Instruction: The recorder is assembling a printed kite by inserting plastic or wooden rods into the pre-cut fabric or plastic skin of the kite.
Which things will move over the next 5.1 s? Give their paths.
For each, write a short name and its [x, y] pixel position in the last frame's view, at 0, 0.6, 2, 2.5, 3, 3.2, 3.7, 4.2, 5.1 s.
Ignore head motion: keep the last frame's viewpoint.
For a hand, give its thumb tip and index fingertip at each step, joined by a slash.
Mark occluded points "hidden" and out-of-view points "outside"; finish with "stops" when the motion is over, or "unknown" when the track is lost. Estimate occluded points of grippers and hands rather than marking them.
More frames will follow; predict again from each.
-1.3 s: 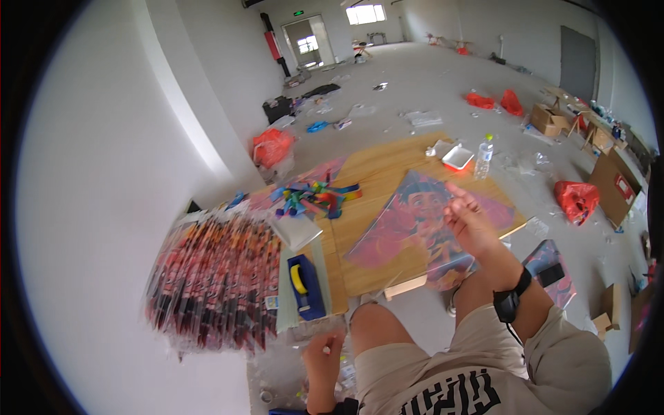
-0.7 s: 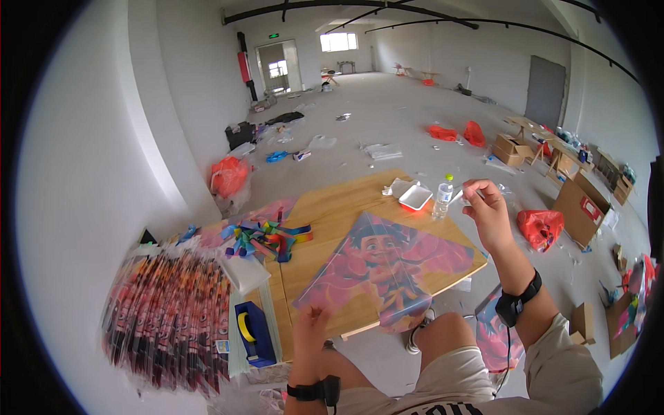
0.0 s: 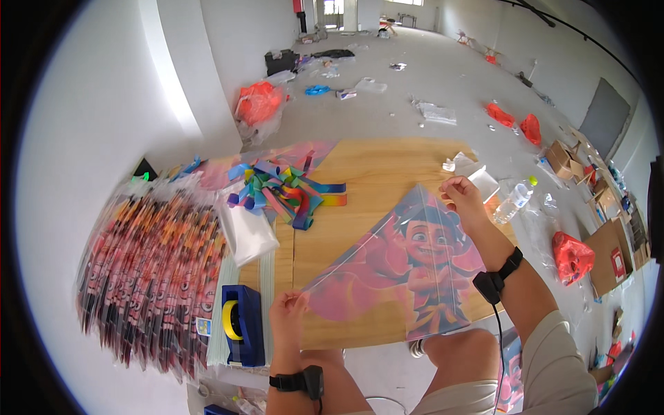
thin white kite rod with clear tape: [365, 241] [352, 251] [351, 255] [351, 255] [354, 253] [352, 254] [355, 252] [350, 257] [350, 257]
left hand: [306, 294]/[302, 295] [305, 291]/[293, 282] [305, 294]/[291, 282] [305, 295]/[291, 284] [306, 294]/[292, 281] [304, 296]/[291, 282] [347, 302]/[330, 277] [343, 301]/[326, 280] [341, 300]/[325, 279]
right hand: [445, 184]/[446, 186] [410, 196]/[413, 197] [400, 208]/[405, 208] [399, 209]/[404, 208] [399, 211]/[406, 210] [398, 211]/[405, 212] [399, 211]/[407, 211] [396, 211]/[399, 206] [377, 264]/[363, 249]

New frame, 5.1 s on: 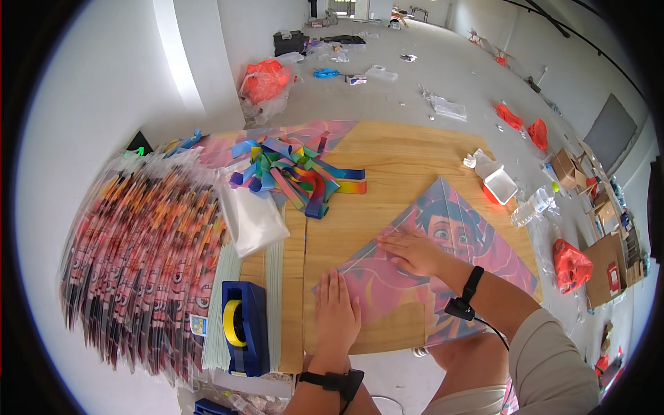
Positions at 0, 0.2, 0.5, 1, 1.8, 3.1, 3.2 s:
right hand: [395, 261]/[382, 244] [406, 249]/[393, 233] [408, 243]/[400, 220] [415, 231]/[412, 207] [479, 277]/[468, 263] [494, 372]/[482, 378] [492, 373]/[481, 379]

